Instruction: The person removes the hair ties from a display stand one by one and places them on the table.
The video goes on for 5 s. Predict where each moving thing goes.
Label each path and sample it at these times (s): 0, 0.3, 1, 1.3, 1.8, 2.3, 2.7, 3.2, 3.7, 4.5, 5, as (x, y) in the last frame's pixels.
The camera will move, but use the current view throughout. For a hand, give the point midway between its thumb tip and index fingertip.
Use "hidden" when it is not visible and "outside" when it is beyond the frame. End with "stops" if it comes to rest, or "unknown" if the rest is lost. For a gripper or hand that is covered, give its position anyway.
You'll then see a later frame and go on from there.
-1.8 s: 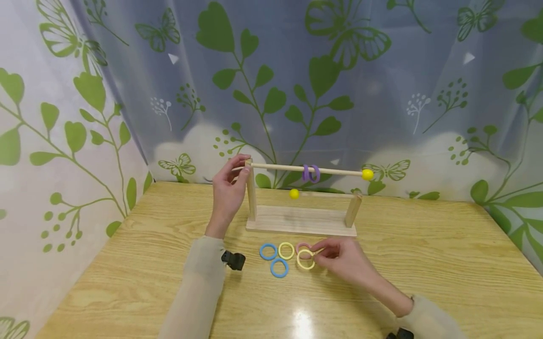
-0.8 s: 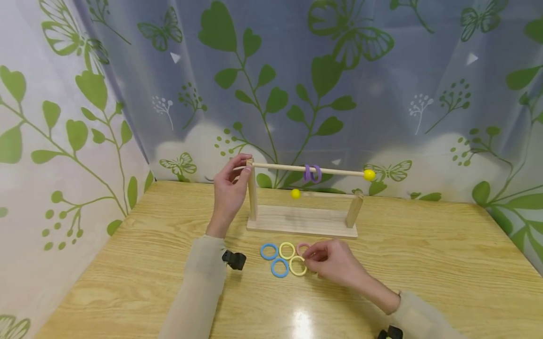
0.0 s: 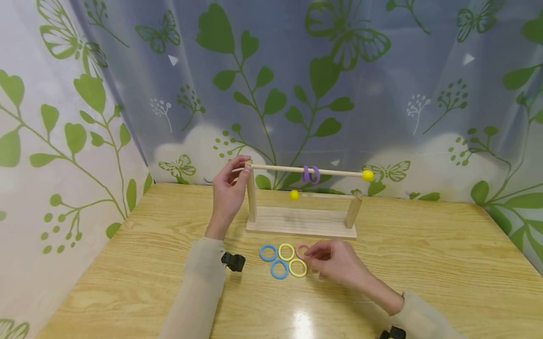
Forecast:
right hand: (303, 254) (306, 245) (316, 221) (322, 209) (322, 197) (321, 188) (318, 184) (315, 181) (314, 178) (318, 177) (320, 176)

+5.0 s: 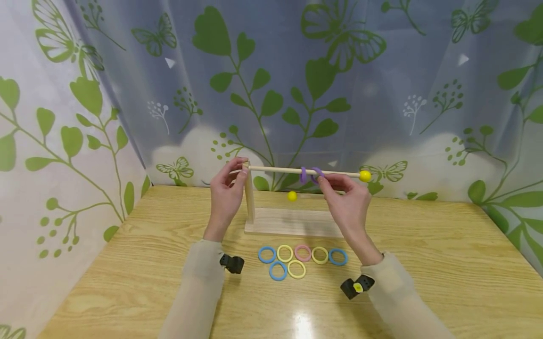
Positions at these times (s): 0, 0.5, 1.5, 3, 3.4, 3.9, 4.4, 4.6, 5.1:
purple hair tie: (316, 175) (325, 173) (338, 175) (363, 176) (365, 179) (370, 180) (375, 186) (375, 190) (371, 200)
right hand: (318, 177) (324, 175) (338, 176) (363, 178) (365, 178) (370, 180) (376, 186) (376, 190) (373, 199)

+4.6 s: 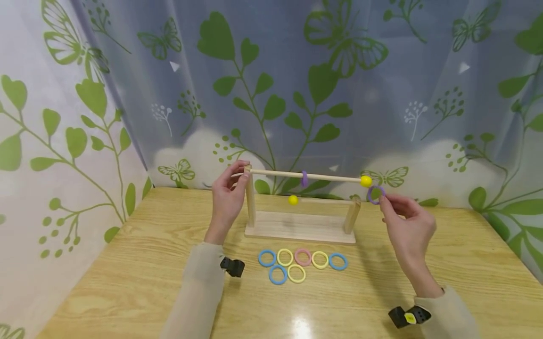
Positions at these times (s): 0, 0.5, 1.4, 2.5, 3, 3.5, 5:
purple hair tie: (376, 195) (372, 204) (357, 221) (332, 244) (323, 255) (320, 263) (314, 274)
right hand: (377, 195) (374, 204) (361, 218) (336, 236) (328, 247) (323, 255) (318, 266)

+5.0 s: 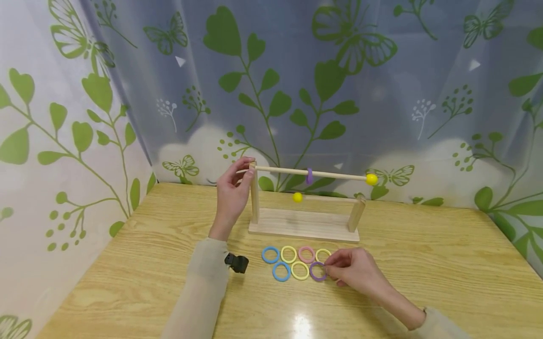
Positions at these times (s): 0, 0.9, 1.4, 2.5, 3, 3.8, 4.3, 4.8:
right hand: (322, 264) (326, 253) (327, 234) (320, 199) (315, 192) (307, 184) (305, 183) (311, 182)

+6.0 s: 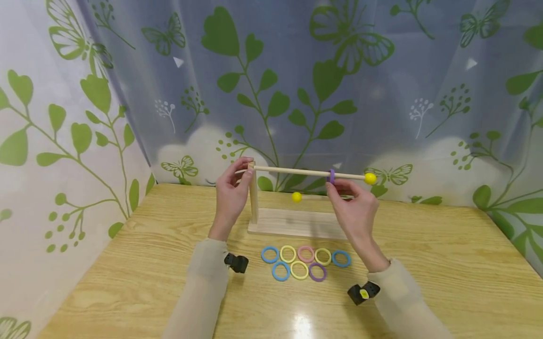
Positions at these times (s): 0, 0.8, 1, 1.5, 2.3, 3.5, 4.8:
purple hair tie: (332, 176) (346, 176) (350, 176) (360, 175) (369, 177) (382, 187) (371, 218)
right hand: (325, 182) (340, 181) (343, 182) (351, 181) (360, 182) (379, 190) (371, 218)

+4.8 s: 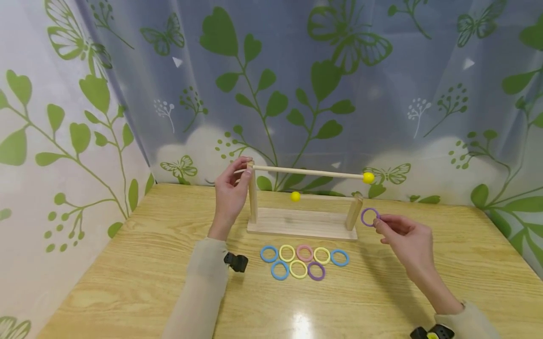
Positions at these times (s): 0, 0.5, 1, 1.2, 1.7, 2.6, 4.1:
purple hair tie: (370, 217) (364, 226) (357, 235) (355, 239) (349, 246) (340, 257) (335, 272)
right hand: (370, 217) (366, 223) (361, 231) (358, 233) (352, 240) (343, 251) (336, 264)

